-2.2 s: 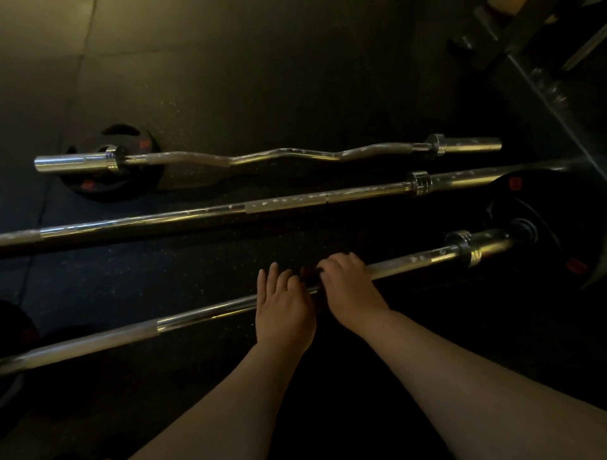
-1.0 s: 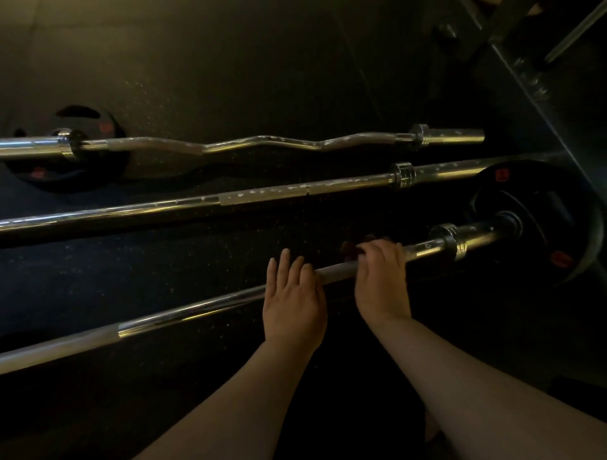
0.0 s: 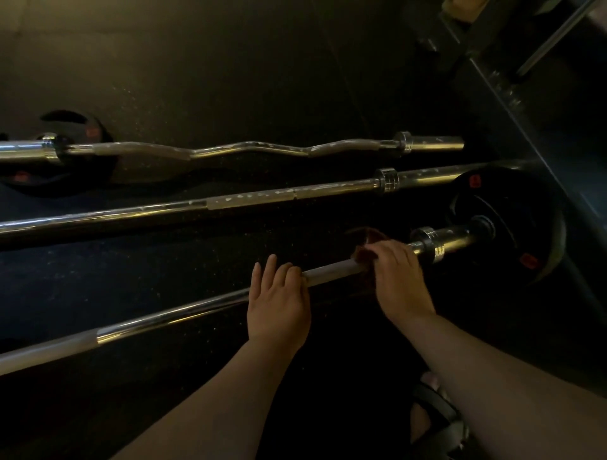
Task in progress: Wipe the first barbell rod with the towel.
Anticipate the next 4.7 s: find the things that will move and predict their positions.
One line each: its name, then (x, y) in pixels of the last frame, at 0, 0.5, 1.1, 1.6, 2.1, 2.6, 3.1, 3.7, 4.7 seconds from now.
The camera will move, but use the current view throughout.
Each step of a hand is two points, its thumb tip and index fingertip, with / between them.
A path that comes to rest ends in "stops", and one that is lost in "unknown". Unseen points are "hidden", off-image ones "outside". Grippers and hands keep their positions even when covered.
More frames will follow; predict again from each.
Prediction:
dark red towel: (370, 248) (393, 238) (376, 252) (369, 256) (338, 259) (337, 273) (314, 283) (333, 255) (296, 272)
left hand: (301, 279)/(302, 262) (301, 278)/(302, 261) (303, 280)/(303, 263) (302, 281)/(302, 264) (302, 280)/(303, 261) (277, 284)/(279, 270) (280, 286)/(281, 270) stops
right hand: (372, 268)/(366, 248) (403, 252)/(401, 233) (371, 271)/(374, 243) (377, 264)/(374, 242) (348, 265)/(344, 253) (346, 254)/(342, 252) (320, 251)/(324, 263) (341, 226)/(354, 219) (307, 261)/(310, 261)

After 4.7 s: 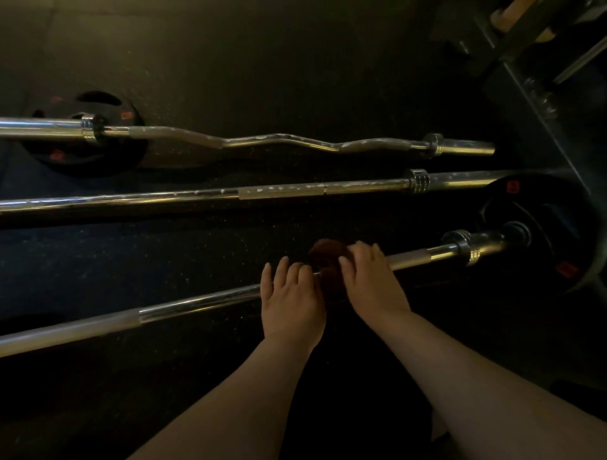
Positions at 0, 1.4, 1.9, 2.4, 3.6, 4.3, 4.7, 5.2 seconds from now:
dark red towel: (331, 267) (319, 269) (328, 266) (336, 268) (425, 237) (387, 248) (384, 251) (392, 254)
left hand: (319, 279)/(314, 262) (316, 279)/(312, 264) (319, 277)/(314, 268) (334, 275)/(331, 265) (379, 268)/(372, 248) (377, 271)/(373, 251) (380, 271)/(372, 252) (359, 273)/(353, 260)
right hand: (343, 256)/(344, 257) (314, 260)/(310, 267) (337, 278)/(323, 258) (346, 271)/(330, 259) (433, 245)/(429, 224) (397, 255)/(386, 238) (392, 260)/(380, 242) (401, 257)/(388, 241)

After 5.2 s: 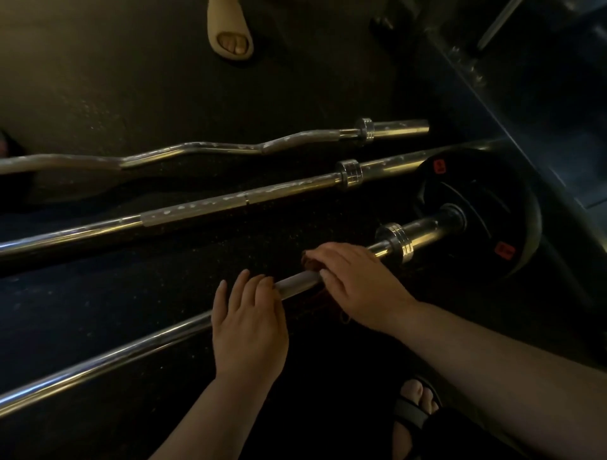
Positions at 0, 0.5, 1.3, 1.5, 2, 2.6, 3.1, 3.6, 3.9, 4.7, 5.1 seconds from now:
dark red towel: (315, 266) (347, 247) (350, 245) (346, 249) (418, 233) (409, 234) (417, 234) (420, 237) (427, 242) (421, 240) (410, 220)
right hand: (323, 269)/(310, 250) (354, 260)/(340, 233) (356, 268)/(347, 231) (360, 252)/(339, 237) (428, 240)/(418, 209) (425, 229)/(408, 209) (435, 227)/(423, 209) (436, 222)/(427, 206) (446, 229)/(442, 211) (440, 226)/(431, 211) (421, 229)/(414, 212)

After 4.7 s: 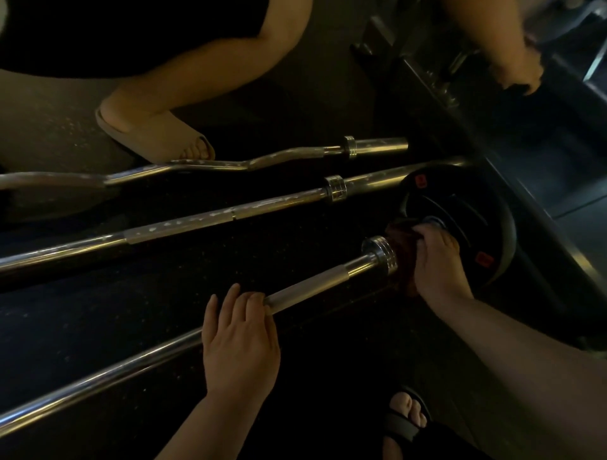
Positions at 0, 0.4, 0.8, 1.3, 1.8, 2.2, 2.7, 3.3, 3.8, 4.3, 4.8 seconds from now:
dark red towel: (403, 252) (393, 233) (381, 231) (393, 229) (386, 233) (393, 232) (417, 230) (397, 239) (341, 260) (317, 277) (385, 243)
left hand: (265, 311)/(263, 302) (265, 310)/(262, 301) (263, 310)/(261, 302) (282, 304)/(277, 280) (279, 304)/(275, 284) (278, 303)/(276, 285) (280, 305)/(275, 286) (280, 306)/(275, 289) (281, 306)/(278, 285) (281, 311)/(278, 291) (281, 307)/(276, 289)
right hand: (420, 239)/(412, 225) (403, 242)/(396, 226) (398, 244)/(389, 229) (409, 242)/(403, 224) (404, 254)/(399, 235) (407, 250)/(406, 224) (425, 242)/(440, 219) (416, 239)/(419, 222) (339, 282)/(336, 256) (333, 280)/(316, 261) (404, 247)/(392, 214)

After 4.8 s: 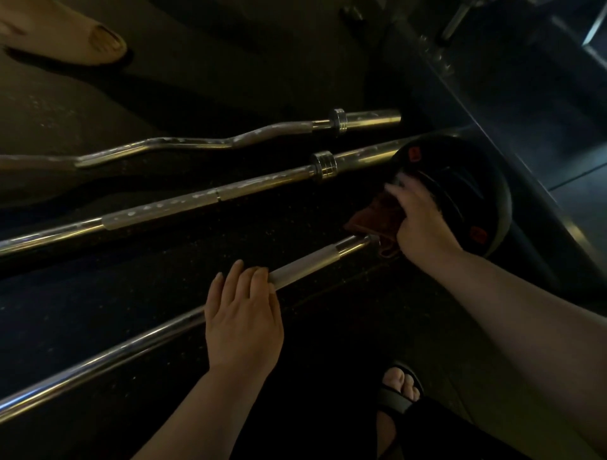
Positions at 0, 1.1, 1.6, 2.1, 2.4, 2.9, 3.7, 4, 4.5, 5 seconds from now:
dark red towel: (378, 220) (389, 220) (341, 227) (288, 271) (332, 239) (296, 259) (269, 278) (224, 303) (255, 295) (264, 281)
left hand: (270, 289)/(266, 271) (270, 289)/(265, 275) (269, 290)/(266, 276) (275, 295)/(269, 274) (266, 296)/(265, 270) (229, 306)/(233, 286) (178, 324)/(187, 318) (179, 323)/(190, 320) (180, 323)/(190, 318) (179, 323)/(188, 315)
right hand: (398, 223)/(385, 189) (402, 234)/(391, 215) (349, 260)/(336, 247) (294, 290)/(284, 277) (326, 263)/(323, 248) (296, 276)/(293, 261) (275, 275)/(276, 270) (230, 302)/(230, 293) (252, 278)/(245, 278) (270, 274)/(271, 276)

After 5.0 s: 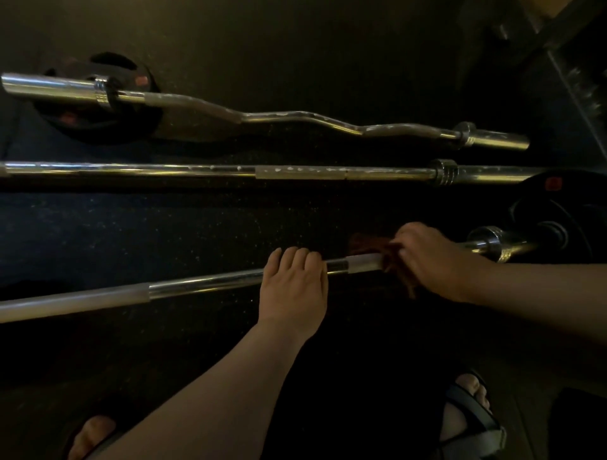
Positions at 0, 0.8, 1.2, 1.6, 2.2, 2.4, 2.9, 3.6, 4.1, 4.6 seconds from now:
dark red towel: (389, 257) (338, 267) (320, 267) (292, 268) (250, 274) (154, 278) (145, 285) (176, 296) (153, 288) (141, 206)
left hand: (323, 267)/(321, 265) (296, 275)/(296, 255) (246, 277)/(250, 272) (211, 283)/(216, 275) (166, 305)/(155, 264) (141, 298)/(123, 264) (137, 300)/(118, 267) (106, 316)/(85, 283) (118, 299)/(98, 287) (142, 220)/(143, 220)
right hand: (401, 252)/(393, 255) (343, 264)/(338, 259) (321, 251)/(322, 257) (304, 263)/(306, 262) (252, 273)/(260, 256) (168, 292)/(168, 273) (158, 298)/(158, 281) (173, 287)/(178, 280) (147, 288)/(150, 286) (127, 170)/(129, 192)

